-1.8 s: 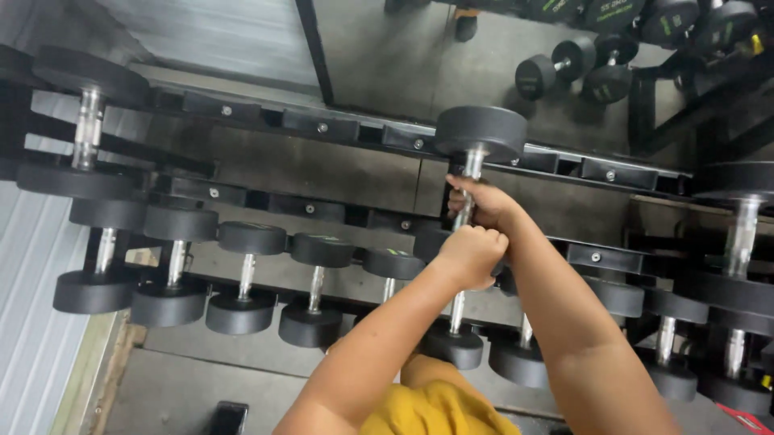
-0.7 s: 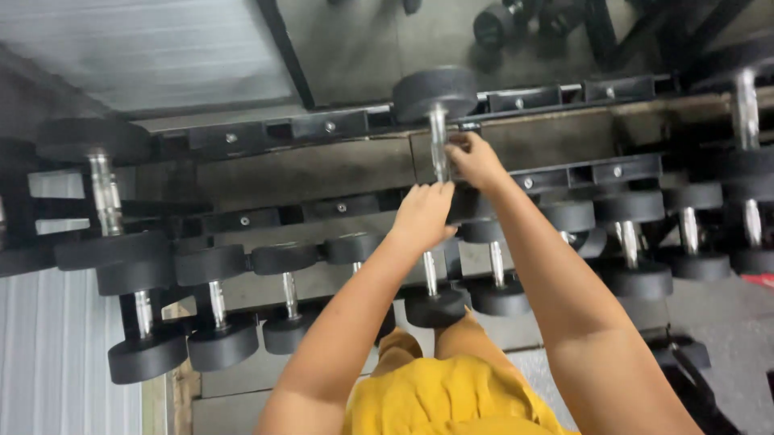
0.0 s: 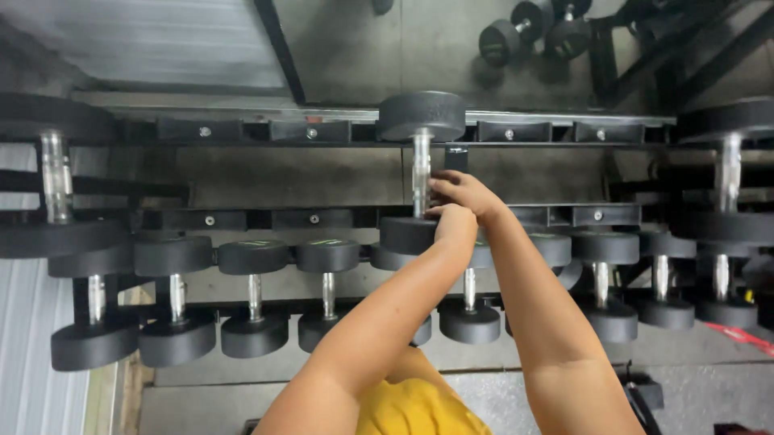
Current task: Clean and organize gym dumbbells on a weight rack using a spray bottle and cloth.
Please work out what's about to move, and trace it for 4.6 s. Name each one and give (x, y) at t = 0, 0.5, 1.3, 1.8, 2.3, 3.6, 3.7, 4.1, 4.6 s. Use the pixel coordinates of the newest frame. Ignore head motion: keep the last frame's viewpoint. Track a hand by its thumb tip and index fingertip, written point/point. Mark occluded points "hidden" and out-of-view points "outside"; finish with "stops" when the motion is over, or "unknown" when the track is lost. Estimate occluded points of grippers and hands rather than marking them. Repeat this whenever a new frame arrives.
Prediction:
black round dumbbell with chrome handle: (421, 176) (427, 178) (403, 167) (398, 165) (383, 163) (378, 160) (377, 161) (382, 163) (398, 170)
left hand: (456, 228)/(450, 219) (461, 255)/(464, 235) (410, 250)/(424, 207) (388, 243)/(393, 197) (418, 225)/(419, 205) (379, 238)/(387, 194) (381, 239)/(388, 197) (408, 244)/(403, 202) (427, 252)/(421, 229)
right hand: (432, 181)/(428, 178) (409, 177)/(412, 182) (397, 171)/(401, 179) (386, 163)/(399, 174) (393, 156)/(381, 166) (365, 152)/(371, 159) (364, 154)/(373, 160) (402, 173)/(399, 168) (382, 173)/(383, 181)

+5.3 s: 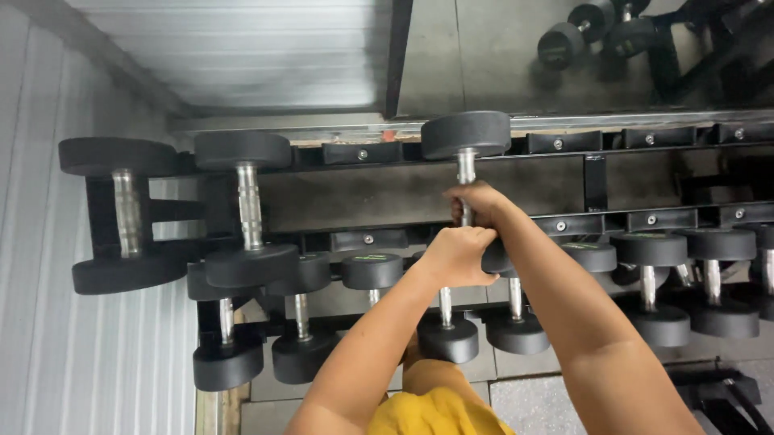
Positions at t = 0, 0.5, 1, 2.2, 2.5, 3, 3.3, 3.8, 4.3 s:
black round dumbbell with chrome handle: (467, 193) (467, 195) (464, 187) (431, 197) (431, 190) (416, 191) (416, 187) (398, 166) (398, 166)
left hand: (496, 276)/(489, 244) (470, 280)/(477, 237) (449, 274)/(454, 231) (462, 283)/(458, 252) (454, 278)/(448, 250) (415, 276)/(415, 234) (405, 268)/(406, 227) (387, 224)/(374, 196) (487, 367)/(514, 342)
right hand: (445, 194)/(456, 198) (454, 195)/(456, 206) (439, 191)/(451, 199) (409, 192)/(423, 203) (408, 193)/(419, 206) (400, 191)/(406, 197) (402, 195)/(411, 197) (393, 240)/(402, 208) (483, 385)/(520, 367)

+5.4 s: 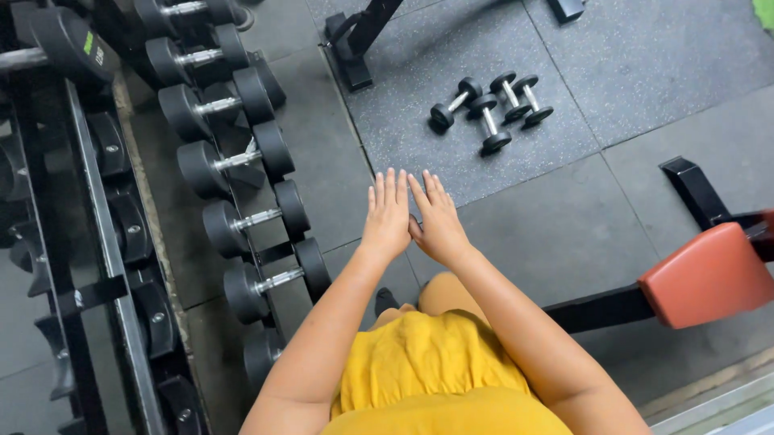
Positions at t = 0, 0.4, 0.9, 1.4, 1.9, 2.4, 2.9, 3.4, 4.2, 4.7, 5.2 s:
black spray bottle: hidden hidden outside outside outside outside outside outside (179, 219) (122, 239) (107, 258)
dark gray cloth: hidden hidden outside outside outside outside outside outside (156, 120) (116, 125) (13, 155)
left hand: (402, 216)/(400, 173) (401, 189)/(400, 147) (426, 122)/(418, 77) (428, 53)/(432, 4) outside outside outside outside (121, 186)/(90, 176) (47, 189)/(25, 190) (46, 220)/(14, 214)
right hand: (409, 222)/(413, 179) (406, 190)/(414, 148) (433, 125)/(434, 85) (433, 65)/(440, 18) outside outside outside outside (154, 63)/(138, 83) (95, 69)/(84, 90) outside

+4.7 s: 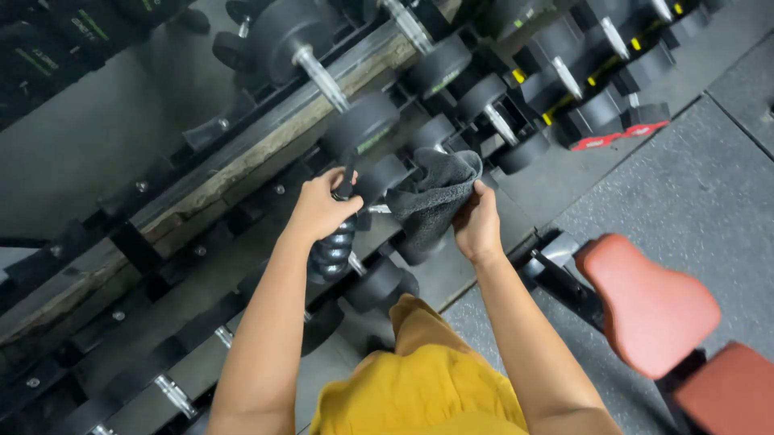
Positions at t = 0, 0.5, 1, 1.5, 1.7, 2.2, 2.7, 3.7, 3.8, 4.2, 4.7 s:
black spray bottle: (333, 239) (312, 239) (267, 225) (280, 228) (295, 230) (300, 221) (290, 231) (235, 304) (231, 300) (245, 278) (297, 233)
dark gray cloth: (433, 197) (375, 144) (371, 145) (339, 150) (344, 171) (366, 167) (342, 150) (264, 270) (267, 256) (280, 252) (425, 134)
left hand: (358, 198)/(350, 174) (331, 207)/(326, 176) (262, 204)/(247, 171) (283, 211)/(280, 174) (296, 220)/(286, 170) (303, 216)/(301, 177) (292, 216)/(288, 180) (226, 302)/(237, 273) (219, 305)/(230, 273) (241, 270)/(248, 238) (301, 228)/(300, 174)
right hand: (479, 180)/(454, 170) (320, 144)/(345, 117) (360, 104)/(376, 98) (317, 154)/(350, 123) (340, 115)/(376, 107) (375, 121)/(368, 134) (312, 187)/(318, 156) (270, 272)/(274, 236) (271, 282)/(277, 242) (277, 276)/(288, 237) (406, 142)/(424, 149)

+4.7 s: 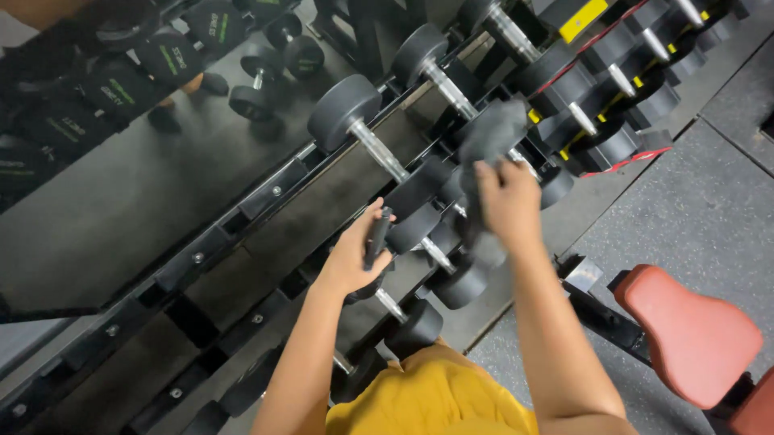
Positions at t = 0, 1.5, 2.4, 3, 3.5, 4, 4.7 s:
black spray bottle: (370, 260) (335, 295) (392, 249) (380, 251) (382, 253) (379, 252) (372, 249)
dark gray cloth: (490, 157) (424, 187) (432, 190) (464, 204) (420, 231) (421, 248) (414, 142)
left hand: (387, 254)/(382, 204) (346, 280)/(341, 244) (407, 240)/(401, 186) (400, 238)/(395, 186) (399, 242)/(396, 190) (400, 238)/(393, 186) (386, 245)/(377, 195)
right hand: (479, 166)/(491, 171) (412, 231)/(399, 217) (445, 187)/(441, 170) (476, 201)/(480, 187) (448, 188)/(409, 187) (433, 216)/(417, 220) (364, 181)/(386, 123)

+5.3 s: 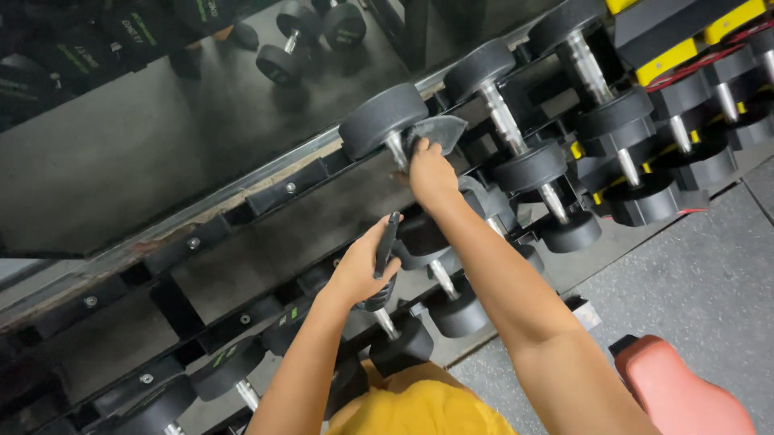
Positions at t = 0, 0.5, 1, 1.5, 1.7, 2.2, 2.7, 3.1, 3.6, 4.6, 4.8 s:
black spray bottle: (381, 273) (362, 219) (366, 214) (366, 216) (358, 227) (355, 243) (360, 250) (349, 270) (362, 347) outside outside
dark gray cloth: (443, 147) (428, 93) (397, 111) (430, 117) (408, 128) (378, 125) (407, 100) (377, 107) (401, 319) outside outside
left hand: (397, 261)/(396, 214) (377, 198)/(350, 138) (386, 192)/(364, 134) (383, 192)/(367, 139) (368, 202)/(339, 150) (365, 224)/(342, 169) (371, 230)/(353, 175) (358, 253)/(340, 204) (380, 348)/(388, 299) outside outside
right hand: (397, 182)/(426, 149) (381, 109)/(404, 87) (396, 76)/(401, 74) (401, 96)/(413, 74) (375, 142)/(378, 110) (368, 143)/(372, 115) (423, 74)/(412, 93) (366, 134)/(375, 137) (438, 284)/(406, 283) outside outside

